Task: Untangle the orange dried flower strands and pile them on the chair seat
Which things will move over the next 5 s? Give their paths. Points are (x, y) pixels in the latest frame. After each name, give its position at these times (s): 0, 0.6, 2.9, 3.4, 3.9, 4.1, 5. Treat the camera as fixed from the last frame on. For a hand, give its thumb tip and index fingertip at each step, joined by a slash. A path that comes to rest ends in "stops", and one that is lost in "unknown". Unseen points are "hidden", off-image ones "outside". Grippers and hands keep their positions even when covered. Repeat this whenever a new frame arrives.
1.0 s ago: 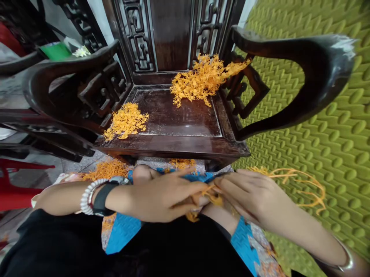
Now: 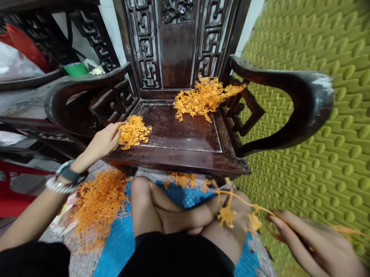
orange flower sprig: (198, 233) (201, 198) (293, 199) (210, 187) (270, 224) (201, 209) (179, 203)
left hand: (126, 134)/(126, 126) (195, 229)/(206, 172) unknown

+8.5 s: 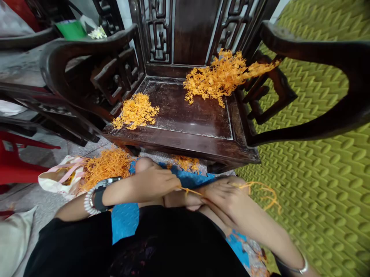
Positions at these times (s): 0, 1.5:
orange flower sprig: (214, 192) (190, 218)
right hand: (205, 199)/(206, 206) (197, 187)/(204, 196)

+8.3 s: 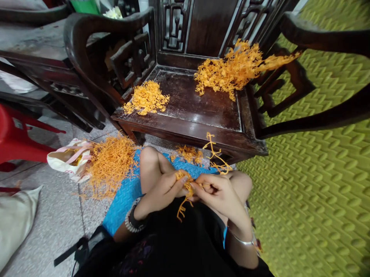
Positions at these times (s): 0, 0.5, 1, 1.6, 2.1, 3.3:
orange flower sprig: (199, 181) (210, 177) (241, 183) (254, 177) (247, 175) (238, 181)
left hand: (185, 176)/(190, 184) (181, 177)/(178, 187) (106, 120)/(109, 133) (158, 87)/(155, 87) (154, 102)/(151, 98) (161, 154)/(159, 154)
right hand: (190, 183)/(199, 195) (201, 174)/(209, 187) (235, 179)/(236, 188) (246, 172)/(242, 177) (239, 170)/(237, 176) (228, 174)/(226, 181)

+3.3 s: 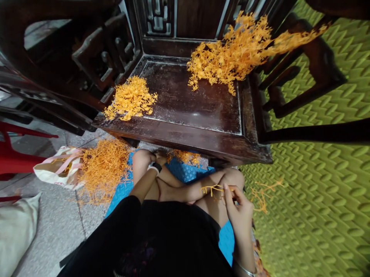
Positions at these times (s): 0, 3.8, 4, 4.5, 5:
tangled clump of orange flower strands: (185, 157) (176, 176) (156, 204) (177, 209) (189, 155)
left hand: (155, 157)/(153, 156) (162, 218)/(159, 226) unknown
right hand: (223, 186)/(221, 192) (182, 168)/(182, 166) (181, 184)/(173, 174) (172, 201)/(174, 202) (194, 150)/(193, 150)

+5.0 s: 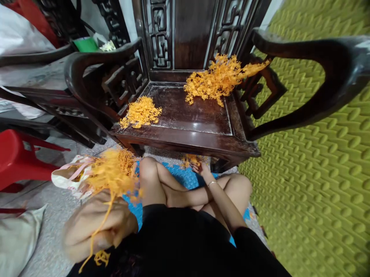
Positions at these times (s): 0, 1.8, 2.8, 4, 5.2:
branching orange flower sprig: (110, 185) (246, 184) (201, 167) (193, 206) (185, 203)
left hand: (105, 241)/(111, 243) (129, 177)/(122, 191) (158, 112)/(159, 110) (198, 192)/(201, 187) (181, 184)/(187, 179)
right hand: (195, 156)/(195, 156) (246, 189)/(247, 193) (220, 149)/(217, 153) (205, 161)/(207, 166) (186, 184)/(181, 179)

